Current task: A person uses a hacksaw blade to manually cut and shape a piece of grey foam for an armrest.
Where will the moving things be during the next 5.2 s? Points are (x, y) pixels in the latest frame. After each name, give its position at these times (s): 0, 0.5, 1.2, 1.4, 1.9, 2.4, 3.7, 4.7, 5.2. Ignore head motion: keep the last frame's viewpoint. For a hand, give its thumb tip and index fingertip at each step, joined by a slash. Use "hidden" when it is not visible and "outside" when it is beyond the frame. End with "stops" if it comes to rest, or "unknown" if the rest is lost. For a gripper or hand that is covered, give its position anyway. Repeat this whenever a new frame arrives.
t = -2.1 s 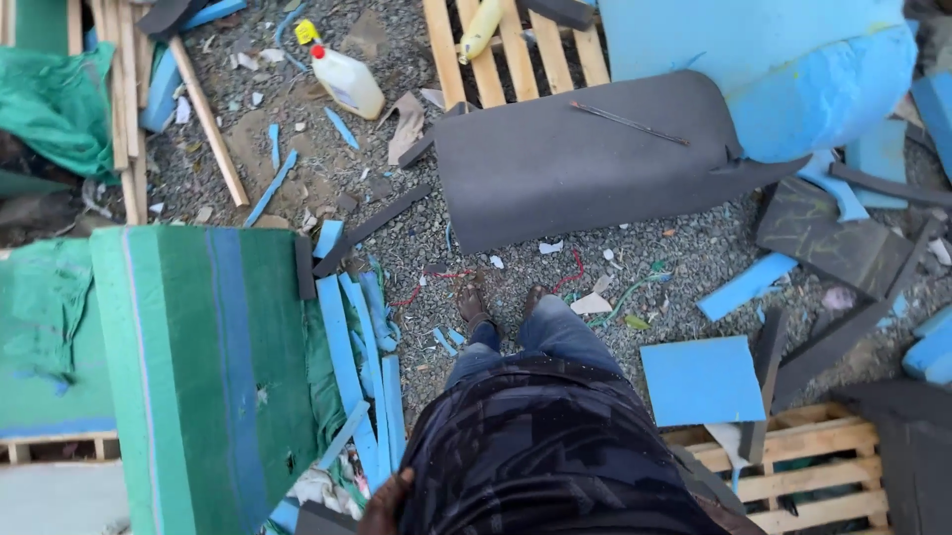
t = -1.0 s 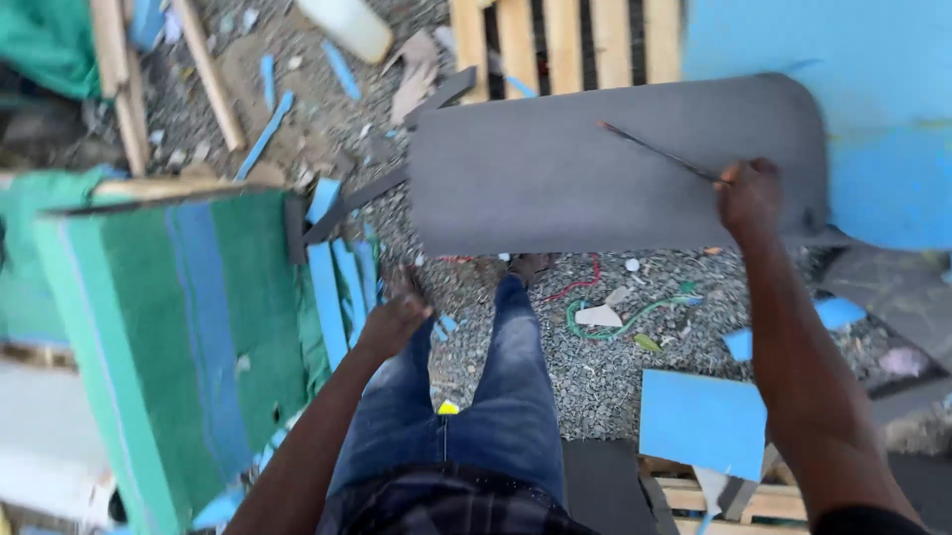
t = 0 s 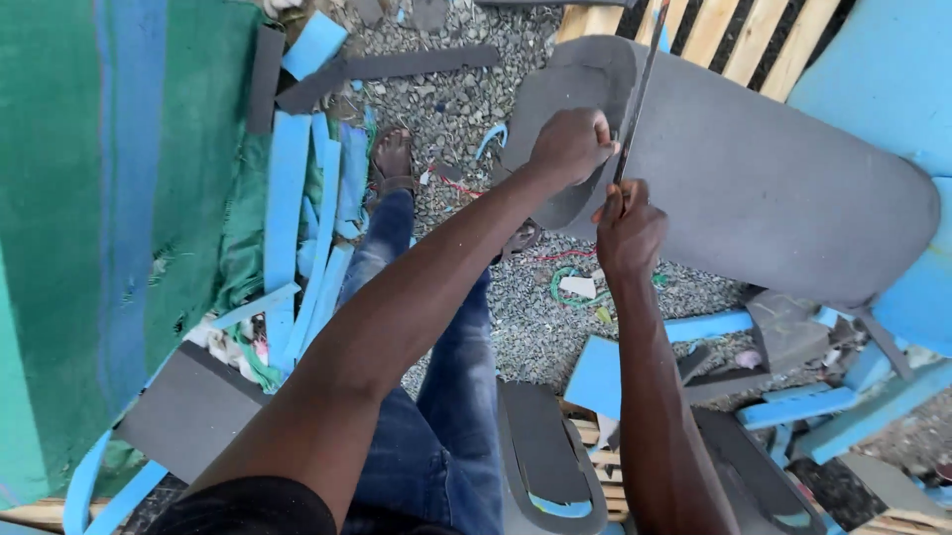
hacksaw blade: (640, 92) (599, 96) (598, 127) (593, 131) (598, 137) (577, 137) (551, 174) (524, 210) (500, 240)
left hand: (611, 143)/(607, 148) (603, 146)/(600, 162) (610, 164)/(602, 172) (607, 166)/(602, 175) (607, 174)/(601, 180) (599, 176)/(601, 178) (596, 179)/(598, 184) (585, 179)/(579, 190) (562, 165)/(560, 174)
right hand: (615, 188)/(612, 196) (613, 173)/(609, 185) (613, 185)/(609, 196) (608, 187)/(609, 197) (613, 186)/(612, 199) (603, 196)/(603, 204) (592, 239)/(576, 257) (590, 264)/(584, 292) (565, 288)/(561, 313)

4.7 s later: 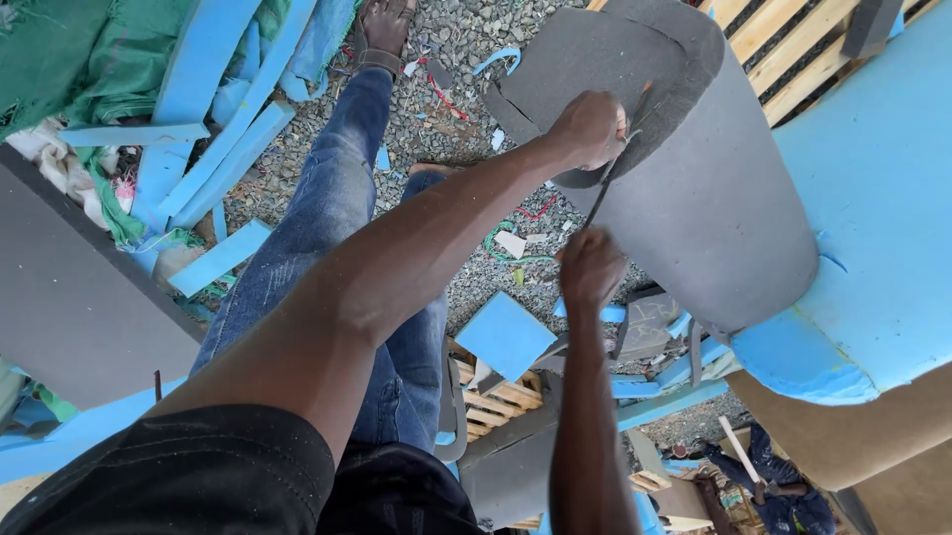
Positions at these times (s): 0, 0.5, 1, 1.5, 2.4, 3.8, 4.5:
hacksaw blade: (617, 158) (580, 184) (532, 201) (747, 97) (756, 11) (698, 96) (712, 60)
left hand: (624, 146)/(616, 155) (613, 122)/(609, 130) (593, 107)/(600, 74) (696, 76)/(691, 75) (680, 85)/(681, 93) (672, 116)/(667, 119) (663, 114)/(659, 118)
right hand: (593, 232)/(572, 256) (562, 247)/(546, 270) (505, 281)/(499, 288) (682, 189)/(671, 200) (720, 102)/(711, 122) (655, 184)/(644, 203) (666, 156)/(653, 179)

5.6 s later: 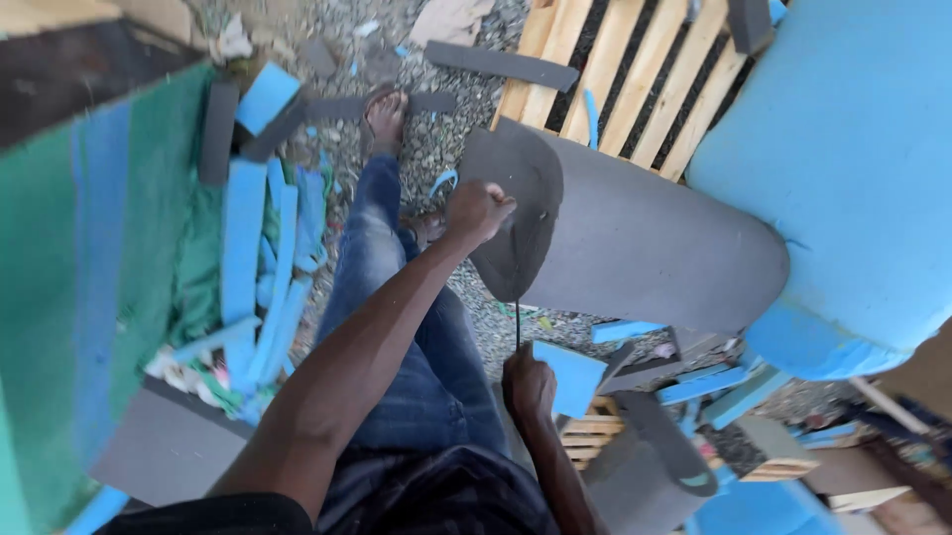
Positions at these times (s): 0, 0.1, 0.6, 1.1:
hacksaw blade: (518, 297) (493, 320) (633, 236) (704, 163)
left hand: (514, 200)/(505, 208) (507, 204)/(488, 159) (490, 187)/(507, 152) (534, 194)/(530, 186)
right hand: (514, 354)/(526, 345) (506, 380)/(515, 385) (623, 306)/(600, 312) (679, 248)/(652, 244)

